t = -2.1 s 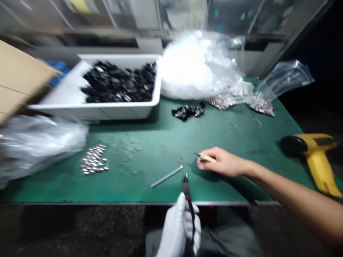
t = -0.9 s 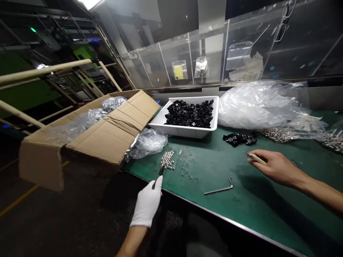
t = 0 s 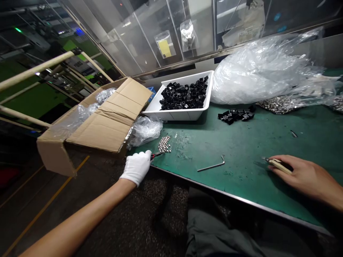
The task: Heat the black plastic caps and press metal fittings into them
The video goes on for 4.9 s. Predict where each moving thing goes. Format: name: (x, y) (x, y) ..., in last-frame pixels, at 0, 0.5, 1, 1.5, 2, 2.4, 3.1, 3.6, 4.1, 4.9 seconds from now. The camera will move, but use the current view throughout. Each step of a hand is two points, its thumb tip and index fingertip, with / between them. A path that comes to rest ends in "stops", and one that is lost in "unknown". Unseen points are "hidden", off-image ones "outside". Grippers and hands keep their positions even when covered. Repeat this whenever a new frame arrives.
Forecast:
red and black handled pliers: (154, 156) (155, 156) (170, 156) (167, 151) (166, 148) (164, 147) (210, 133) (224, 123) (228, 122) (207, 139)
cream handled cutters: (278, 165) (277, 165) (275, 166) (274, 166) (274, 166) (271, 164) (270, 161) (268, 161) (270, 161) (233, 119)
left hand: (151, 157)/(147, 158) (155, 161)/(147, 161) (171, 161)/(165, 164) (168, 155)/(164, 159) (167, 152)/(163, 155) (166, 150)/(163, 155) (211, 137)/(207, 145) (229, 127)/(220, 131) (232, 126)/(222, 131) (210, 143)/(208, 150)
right hand: (273, 167)/(269, 162) (272, 167)/(269, 162) (271, 168)/(269, 162) (269, 169)/(269, 163) (269, 169)/(269, 162) (268, 165)/(267, 161) (269, 162)/(269, 158) (270, 163)/(269, 158) (272, 163)/(270, 158) (232, 121)/(234, 119)

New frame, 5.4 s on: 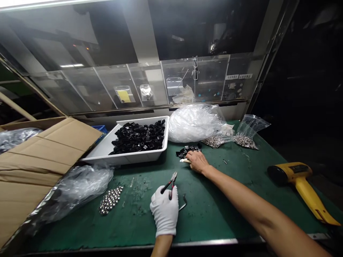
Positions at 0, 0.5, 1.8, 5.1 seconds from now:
red and black handled pliers: (171, 183) (180, 184) (183, 187) (227, 222)
cream handled cutters: (186, 161) (195, 169) (196, 181) (250, 163)
black plastic cap with metal fitting: hidden (191, 170) (191, 176) (228, 200)
left hand: (174, 189)/(173, 198) (182, 191)/(179, 198) (185, 193)/(181, 199) (207, 223)/(224, 232)
right hand: (186, 162)/(186, 159) (188, 170)/(190, 169) (194, 181)/(192, 177) (230, 218)/(216, 238)

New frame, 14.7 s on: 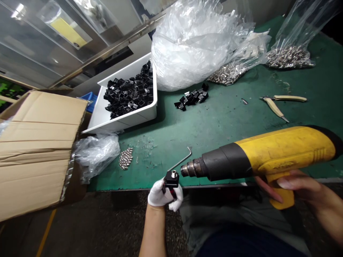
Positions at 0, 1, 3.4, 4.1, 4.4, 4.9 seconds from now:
red and black handled pliers: (169, 190) (170, 190) (177, 168) (179, 166) stops
yellow heat gun: hidden (271, 155) (278, 145) (271, 145) (268, 145) (267, 146)
black plastic cap with metal fitting: (172, 178) (174, 179) (180, 152) (184, 151) stops
left hand: (158, 183)/(179, 201) (161, 183)/(181, 201) (177, 175)/(177, 166) (181, 172)/(174, 163) unknown

